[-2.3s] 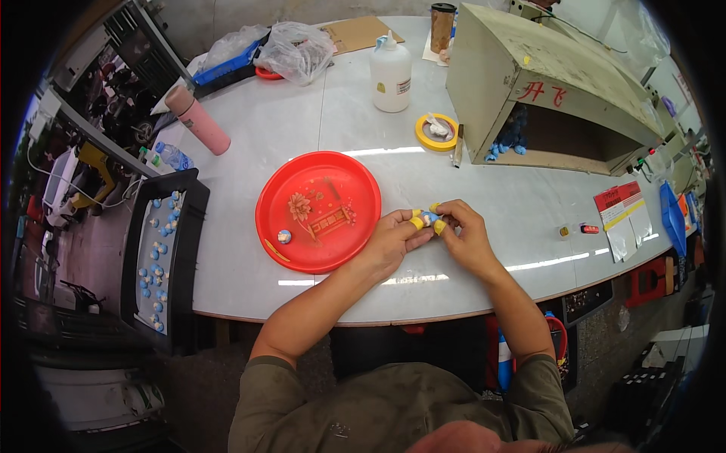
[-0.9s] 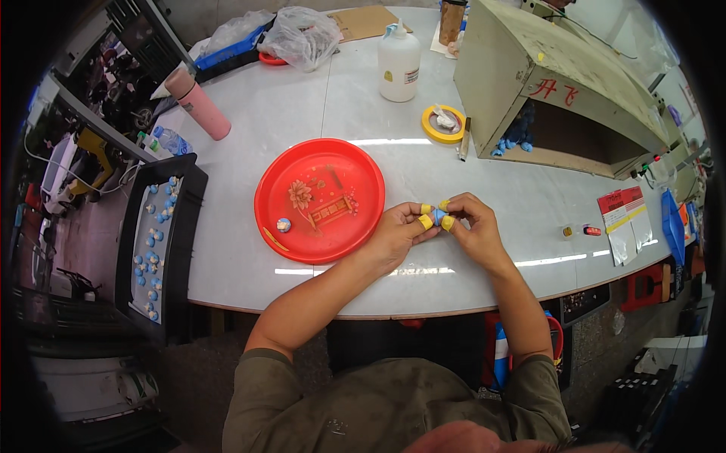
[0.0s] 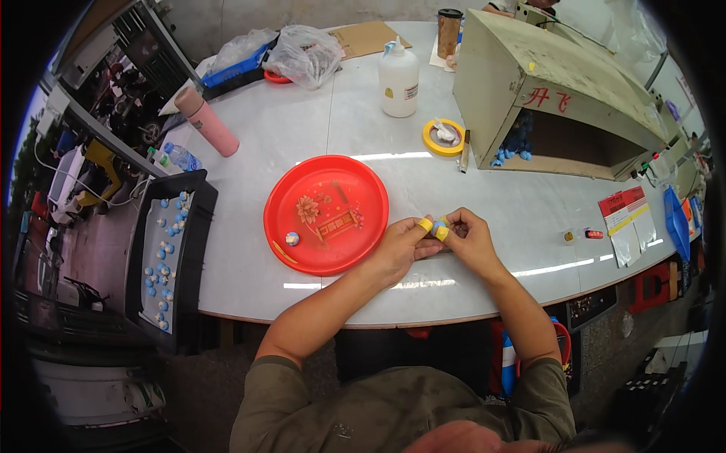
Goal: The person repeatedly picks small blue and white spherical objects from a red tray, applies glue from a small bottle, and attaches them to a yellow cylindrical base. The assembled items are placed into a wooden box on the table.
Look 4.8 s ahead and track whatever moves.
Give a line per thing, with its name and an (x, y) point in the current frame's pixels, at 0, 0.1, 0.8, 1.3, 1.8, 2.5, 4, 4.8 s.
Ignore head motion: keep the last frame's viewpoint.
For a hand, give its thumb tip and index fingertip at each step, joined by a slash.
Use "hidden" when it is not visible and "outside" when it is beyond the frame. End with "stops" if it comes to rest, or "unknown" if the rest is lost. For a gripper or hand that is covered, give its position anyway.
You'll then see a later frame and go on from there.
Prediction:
right hand: (440, 226)/(442, 224) (441, 221)/(442, 225) (445, 222)/(452, 236) (446, 221)/(452, 235) (447, 221)/(443, 214) (447, 236)/(444, 232) (444, 234)/(441, 226) (445, 223)/(440, 213)

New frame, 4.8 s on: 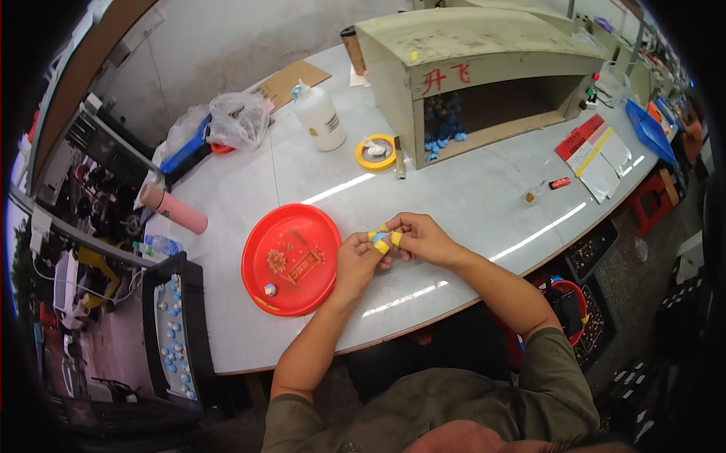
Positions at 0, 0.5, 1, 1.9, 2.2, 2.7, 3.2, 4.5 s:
blue and white toy head: (381, 239) (289, 266) stops
blue and white toy head: hidden hidden hidden (391, 247) (398, 251) (399, 253) stops
small clear glue bottle: (532, 196) (532, 196) (532, 196) (534, 195) (498, 194) (439, 240) (438, 254) (428, 267)
left hand: (379, 240)/(380, 237) (292, 267)/(283, 261) (321, 252)/(306, 237) (391, 245)/(393, 236) (398, 253)/(397, 239) (401, 256)/(401, 248) (406, 263)/(408, 250) (402, 256)/(405, 250)
right hand: (398, 233)/(392, 225) (436, 120)/(442, 106) (442, 111)/(448, 102) (531, 202)/(552, 191) (493, 200)/(500, 188) (427, 246)/(428, 232) (427, 258)/(428, 245) (419, 269)/(423, 259)

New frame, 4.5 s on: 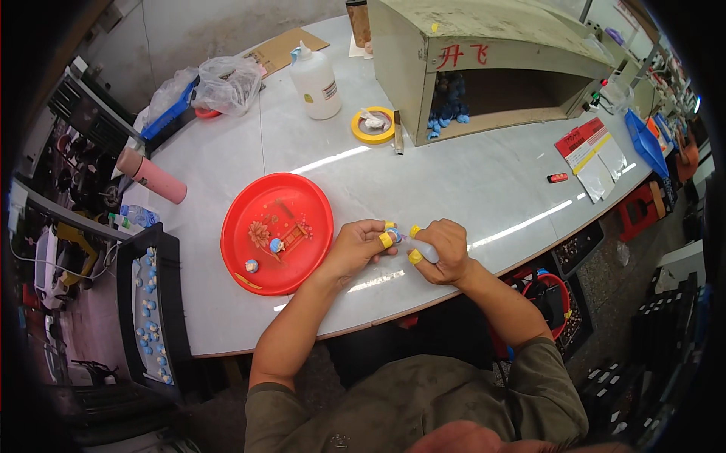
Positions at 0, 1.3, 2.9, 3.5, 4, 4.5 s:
blue and white toy head: (394, 236) (388, 232) (380, 213) (390, 213) (390, 216) (389, 219)
blue toy hair piece: hidden hidden (401, 195) (395, 209) (393, 213) (392, 216)
small clear glue bottle: (423, 249) (456, 215) (533, 189) stops
left hand: (395, 235)/(396, 230) (388, 235)/(390, 225) (381, 217)/(378, 208) (379, 215)/(386, 208) (384, 216)/(387, 211) (384, 219)/(387, 214)
right hand: (413, 250)/(419, 240) (448, 219)/(456, 205) (404, 195)/(406, 177) (396, 217)/(397, 200) (397, 223)/(397, 206) (403, 221)/(400, 210)

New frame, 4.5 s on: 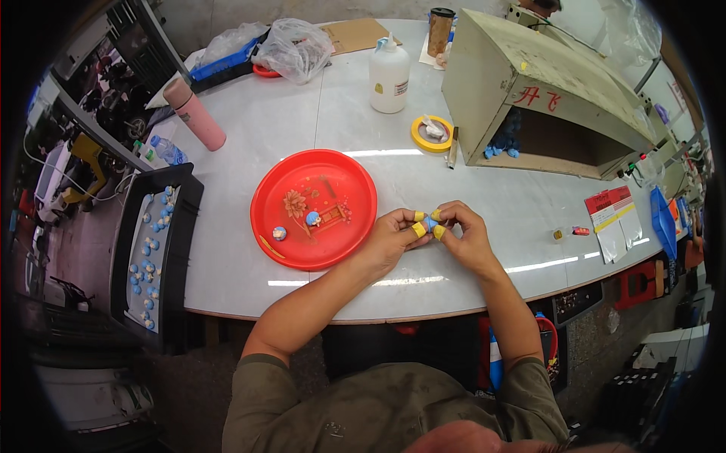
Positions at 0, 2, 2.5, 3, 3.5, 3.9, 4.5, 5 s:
left hand: (423, 223)/(426, 219) (435, 216)/(434, 223) (419, 209)/(419, 205) (420, 224)/(423, 218) (420, 228)/(422, 225) (416, 227)/(418, 223) (414, 218)/(418, 224) (418, 224)/(419, 220)
right hand: (440, 231)/(441, 219) (443, 217)/(449, 228) (433, 216)/(433, 208) (435, 225)/(431, 218) (433, 232)/(428, 227) (432, 230)/(426, 224) (431, 227)/(427, 222) (431, 224)/(429, 220)

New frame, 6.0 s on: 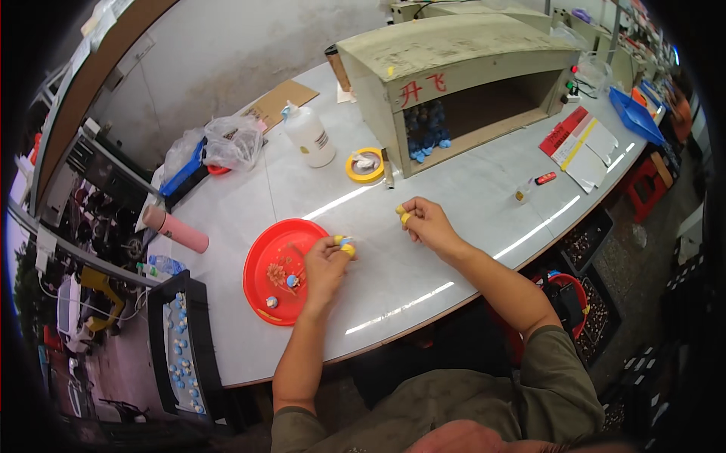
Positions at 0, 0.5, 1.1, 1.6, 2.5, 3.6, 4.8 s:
blue and white toy head: (346, 242) (293, 280) (296, 273) stops
blue and white toy head: hidden hidden (405, 208) (381, 248) (394, 259) (399, 263) (401, 261)
blue toy hair piece: (346, 241) (293, 280) (296, 272) stops
small clear glue bottle: (523, 193) (523, 193) (523, 193) (523, 193) (420, 227) (422, 264) (422, 264)
left hand: (352, 247)/(346, 242) (302, 274)/(289, 269) (380, 244)/(377, 233) (379, 248)/(382, 243) (392, 260)/(394, 253) (401, 263)/(403, 257) (401, 262)/(403, 256)
right hand: (403, 218)/(400, 213) (403, 130)/(410, 112) (411, 204)/(405, 192) (427, 237)/(430, 214) (418, 231)/(418, 215) (415, 268)/(418, 258) (415, 266)/(417, 256)

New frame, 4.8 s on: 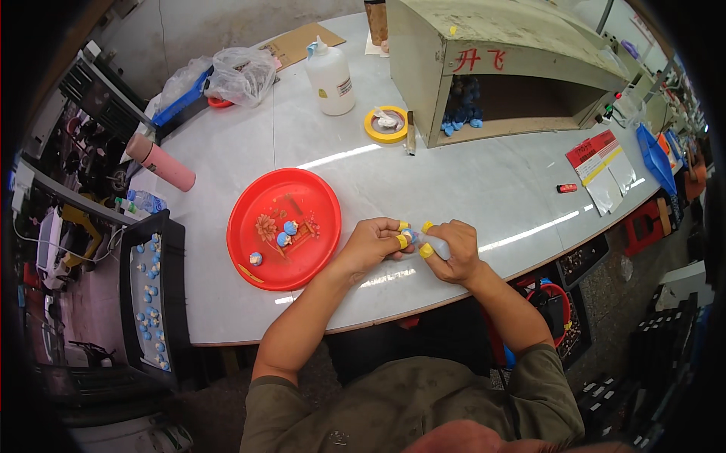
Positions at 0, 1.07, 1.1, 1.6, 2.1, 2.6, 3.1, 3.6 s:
blue and white toy head: (408, 236) (400, 224) (400, 224) (398, 223) (396, 214) (399, 210) stops
blue toy hair piece: hidden hidden hidden hidden (420, 180) (404, 205) (406, 209) (404, 211)
small clear glue bottle: (437, 246) (532, 192) stops
left hand: (409, 237)/(410, 230) (401, 227)/(400, 216) (400, 228)/(399, 217) (397, 226)/(395, 217) (396, 217)/(392, 209) (393, 213)/(395, 205) (396, 215)/(400, 206) (394, 215)/(400, 209)
right hand: (426, 245)/(431, 235) (544, 193)/(559, 184) (536, 192)/(549, 182) (456, 139)/(455, 125) (423, 186)/(420, 169) (404, 214)/(402, 197) (409, 220)/(406, 201) (410, 222)/(408, 205)

